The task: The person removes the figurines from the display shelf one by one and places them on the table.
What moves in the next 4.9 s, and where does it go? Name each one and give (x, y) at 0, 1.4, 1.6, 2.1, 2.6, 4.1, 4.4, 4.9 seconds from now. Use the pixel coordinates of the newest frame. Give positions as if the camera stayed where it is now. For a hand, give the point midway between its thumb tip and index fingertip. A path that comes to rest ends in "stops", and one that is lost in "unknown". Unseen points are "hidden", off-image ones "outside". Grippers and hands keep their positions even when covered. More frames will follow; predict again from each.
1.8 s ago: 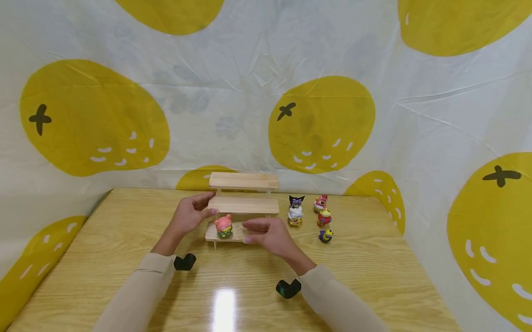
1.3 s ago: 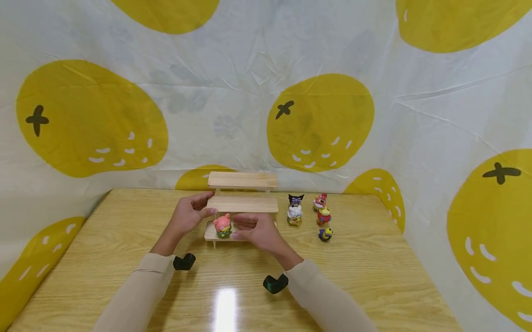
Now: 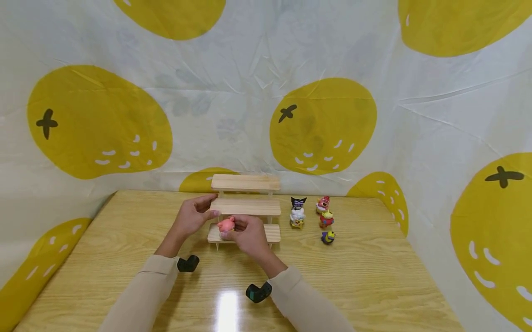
pink and green figurine: (226, 227) (246, 228) (249, 227) (256, 227) (263, 226) (279, 226) (281, 226) (287, 226)
right hand: (227, 228) (248, 228) (251, 228) (258, 227) (266, 227) (282, 225) (285, 225) (290, 224)

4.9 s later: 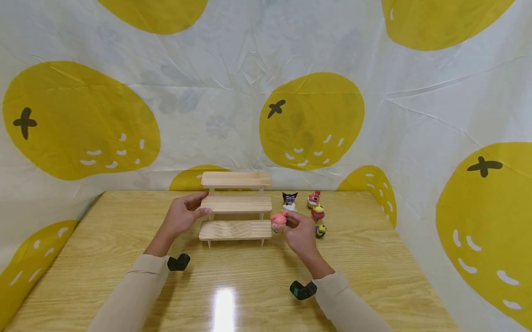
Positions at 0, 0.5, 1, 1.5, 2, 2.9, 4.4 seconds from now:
pink and green figurine: (278, 221) (282, 221) (286, 221) (288, 221) (289, 221) (291, 222) (292, 226)
right hand: (282, 220) (285, 219) (288, 219) (291, 219) (293, 219) (295, 220) (295, 225)

